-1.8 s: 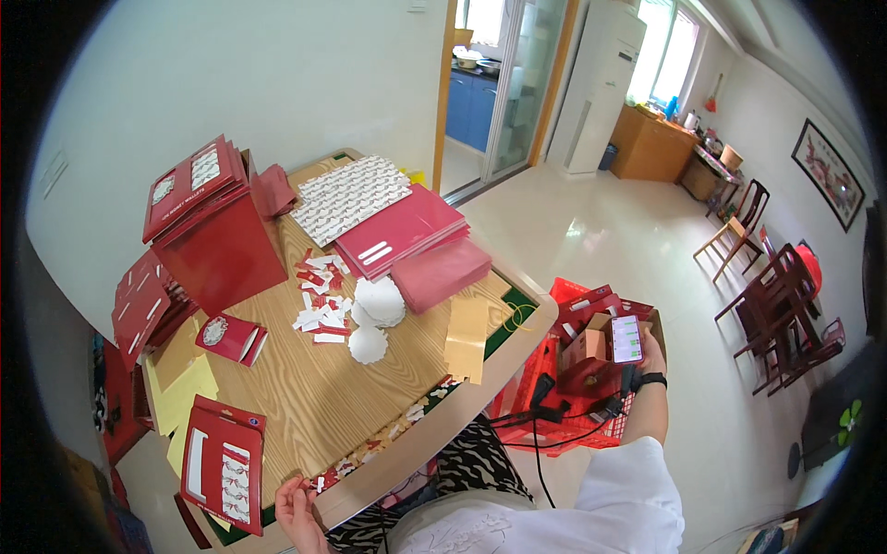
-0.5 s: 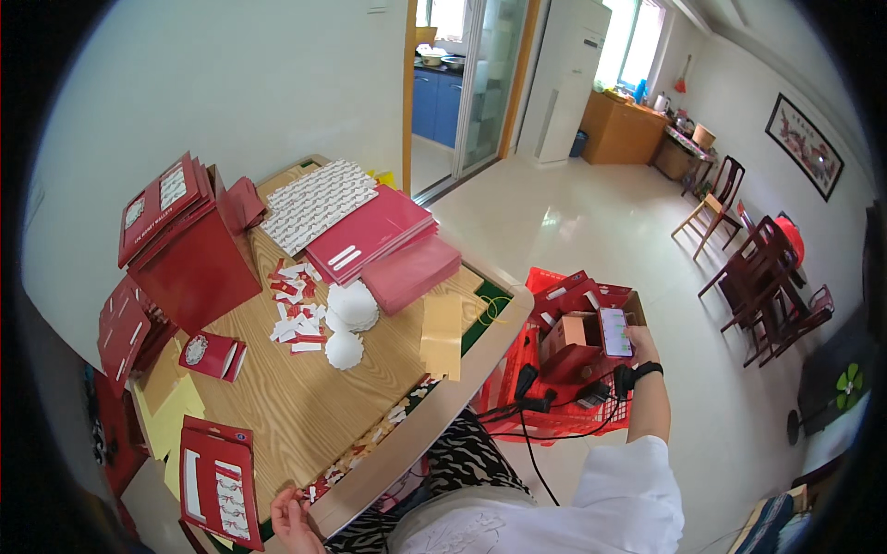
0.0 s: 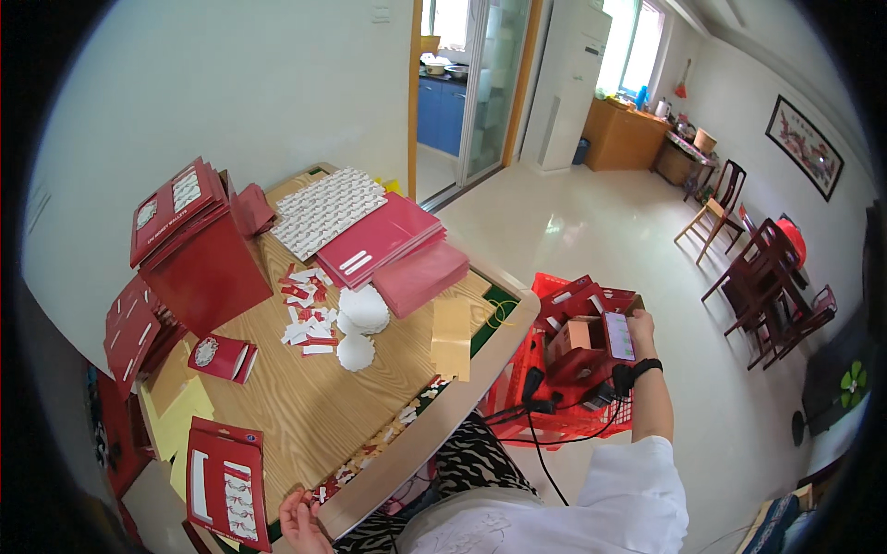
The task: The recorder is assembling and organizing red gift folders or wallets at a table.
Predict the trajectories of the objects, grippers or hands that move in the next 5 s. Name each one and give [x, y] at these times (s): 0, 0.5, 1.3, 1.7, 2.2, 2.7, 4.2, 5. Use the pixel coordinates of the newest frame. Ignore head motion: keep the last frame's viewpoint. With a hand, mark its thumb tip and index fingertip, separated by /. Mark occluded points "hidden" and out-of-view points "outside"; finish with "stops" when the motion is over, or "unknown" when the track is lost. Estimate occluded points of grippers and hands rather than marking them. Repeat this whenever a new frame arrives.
red money wallet with wreath emblem: [219, 356] [219, 356] [219, 352] [220, 349] [200, 392] [280, 475] [298, 483] [323, 475]
plain pinkish-red envelope: [420, 276] [420, 276] [420, 276] [420, 276] [420, 276] [420, 276] [429, 267] [276, 447]
left hand: [302, 498]/[302, 486] [306, 494]/[299, 483] [313, 489]/[309, 478] [314, 489]/[310, 478] [288, 490]/[283, 472] [294, 471]/[277, 444] [313, 480]/[294, 454] [349, 465]/[311, 435]
right hand: [640, 316]/[642, 312] [459, 293]/[443, 271] [259, 357]/[249, 337] [244, 358]/[232, 335] [266, 402]/[234, 383] [385, 354]/[363, 333] [435, 284]/[426, 272] [315, 404]/[306, 398]

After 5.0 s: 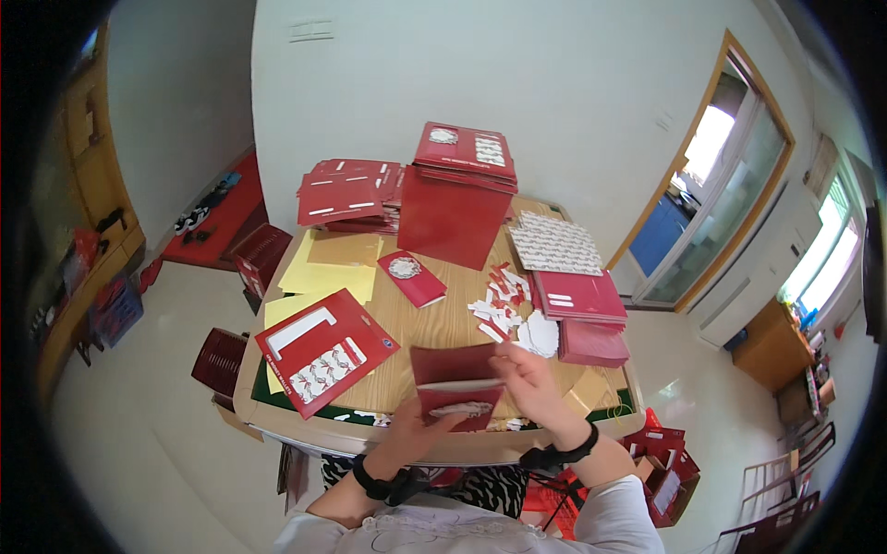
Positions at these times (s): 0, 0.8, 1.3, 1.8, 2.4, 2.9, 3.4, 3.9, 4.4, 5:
red money wallet with wreath emblem: [459, 407] [367, 401] [441, 384] [472, 387] [477, 379] [478, 382] [485, 398] [466, 405] [460, 398] [466, 410]
red money wallet with wreath emblem: [412, 278] [414, 282] [442, 335] hidden hidden hidden hidden hidden hidden hidden
plain pinkish-red envelope: [455, 364] [336, 351] hidden hidden hidden hidden hidden hidden hidden hidden
left hand: [460, 417]/[452, 378] [368, 404]/[358, 380] [429, 390]/[413, 359] [469, 398]/[460, 365] [472, 386]/[466, 370] [478, 391]/[471, 376] [455, 406]/[449, 390] [434, 404]/[434, 389] [433, 403]/[433, 384] [428, 406]/[426, 394]
right hand: [494, 361]/[486, 353] [421, 305]/[424, 289] [463, 402]/[457, 380] [459, 401]/[476, 362] outside outside [502, 395]/[504, 390] [495, 408]/[496, 394] [486, 402]/[486, 397] [495, 408]/[496, 394]

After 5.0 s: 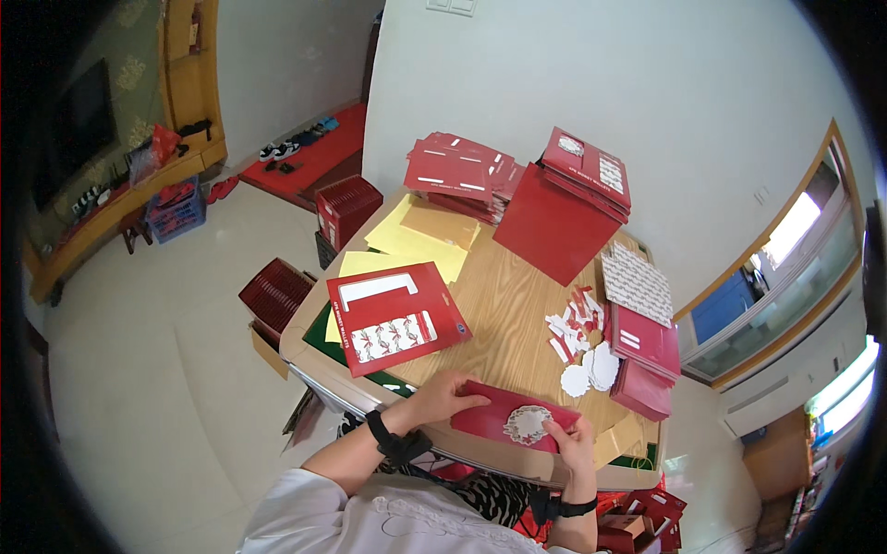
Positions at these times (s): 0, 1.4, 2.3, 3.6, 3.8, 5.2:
red money wallet with wreath emblem: [516, 418] [580, 436] [523, 407] [553, 426] [560, 424] [535, 436]
red windowed packaging folder: [396, 317] [480, 406] [469, 406] [481, 406] [479, 407] [470, 426]
left hand: [485, 403]/[485, 391] [452, 412]/[478, 393] [450, 459]/[476, 447] [463, 418]/[480, 388] [463, 420]/[478, 392] [459, 437]/[472, 414]
right hand: [541, 425]/[546, 411] [603, 449]/[611, 435] [541, 430]/[540, 412] [574, 435]/[578, 423] [581, 433]/[585, 420] [558, 440]/[557, 431]

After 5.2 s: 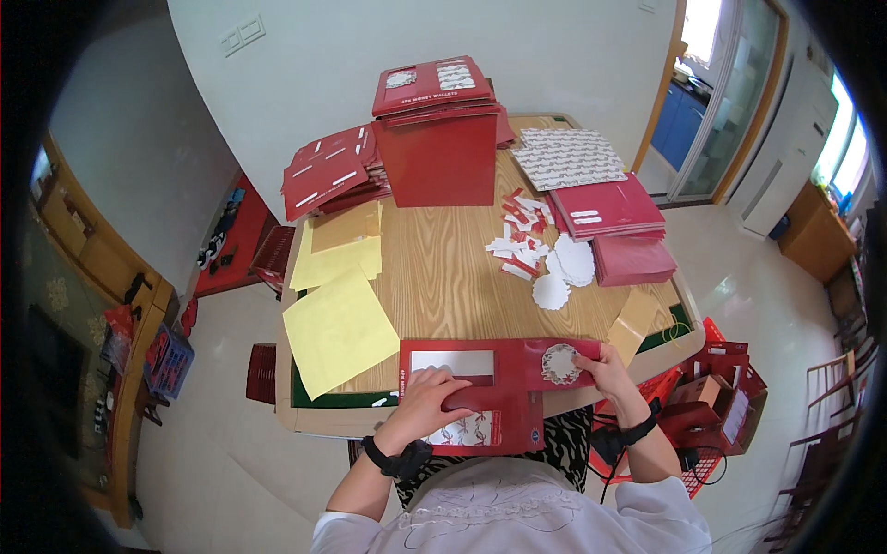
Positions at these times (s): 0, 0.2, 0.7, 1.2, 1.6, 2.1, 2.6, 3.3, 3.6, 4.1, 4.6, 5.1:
red money wallet with wreath emblem: [547, 364] [549, 365] [584, 351] [504, 378] [497, 387] [503, 385] [569, 326] [540, 349] [538, 352] stops
red windowed packaging folder: [470, 396] [470, 396] [455, 381] [448, 377] [448, 377] [448, 377] [452, 384] [458, 389] stops
left hand: [468, 412]/[467, 383] [467, 413]/[467, 383] [448, 386]/[442, 353] [471, 391]/[473, 378] [460, 395]/[468, 391] [466, 392]/[469, 378] [462, 399]/[453, 364] [465, 405]/[461, 375] [465, 406]/[461, 377] stops
right hand: [572, 357]/[566, 348] [572, 358]/[567, 349] [609, 348]/[605, 331] [536, 366]/[535, 339] [528, 391]/[521, 355] [535, 383]/[526, 359] [589, 335]/[589, 316] [560, 353]/[558, 339] [555, 356]/[555, 343] stops

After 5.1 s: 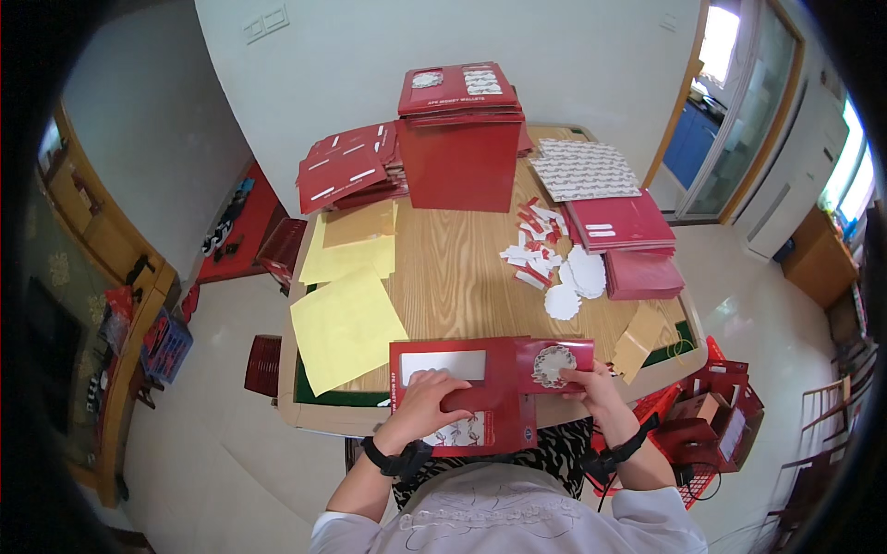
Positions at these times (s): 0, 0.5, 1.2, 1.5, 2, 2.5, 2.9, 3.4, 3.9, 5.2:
red money wallet with wreath emblem: [543, 366] [540, 366] [540, 366] [539, 366] [538, 364] [538, 367] [539, 369] [559, 364] [517, 378] [550, 370]
left hand: [468, 413]/[465, 386] [466, 414]/[464, 386] [465, 414]/[464, 386] [464, 417]/[464, 390] [464, 417]/[464, 390] [463, 416]/[465, 389] [462, 417]/[463, 390] [453, 415]/[455, 386] [472, 398]/[463, 362] [455, 413]/[454, 381]
right hand: [561, 371]/[562, 357] [558, 370]/[559, 357] [556, 370]/[557, 356] [556, 368]/[555, 354] [556, 363]/[555, 350] [556, 367]/[555, 354] [557, 369]/[556, 357] [580, 365]/[579, 348] [544, 375]/[549, 344] [574, 375]/[571, 360]

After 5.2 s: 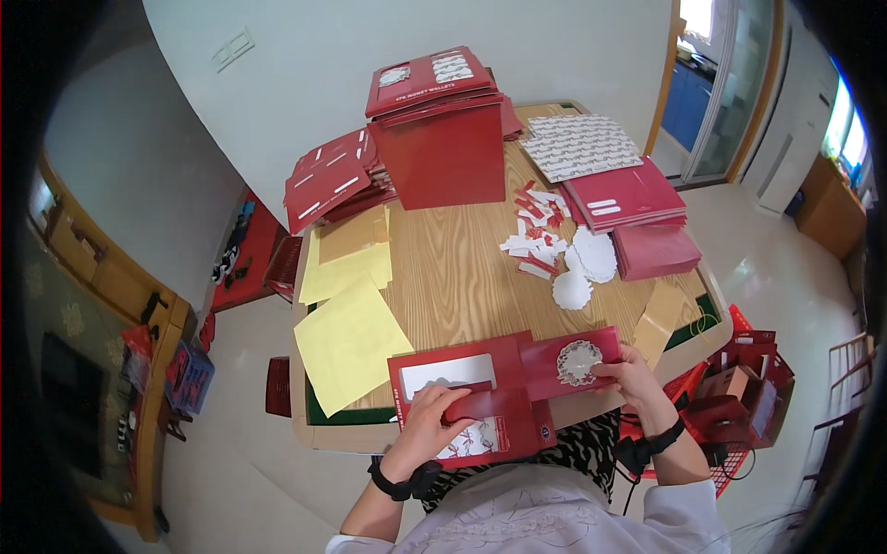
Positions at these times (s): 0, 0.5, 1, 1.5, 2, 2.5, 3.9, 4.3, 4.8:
red money wallet with wreath emblem: [567, 364] [556, 366] [553, 366] [551, 367] [549, 368] [548, 368] [551, 367] [547, 365] [544, 366]
red windowed packaging folder: [471, 400] [470, 406] [470, 402] [470, 402] [469, 402] [467, 403] [483, 413] [478, 409] [473, 410]
left hand: [470, 421]/[465, 388] [475, 429]/[473, 398] [474, 427]/[472, 397] [475, 427]/[473, 397] [474, 427]/[472, 398] [472, 428]/[470, 399] [450, 387]/[451, 364] [466, 399]/[460, 362] [480, 437]/[474, 405]
right hand: [593, 367]/[588, 351] [582, 368]/[580, 352] [577, 371]/[575, 353] [575, 369]/[574, 352] [573, 370]/[571, 353] [573, 370]/[570, 356] [575, 362]/[567, 345] stops

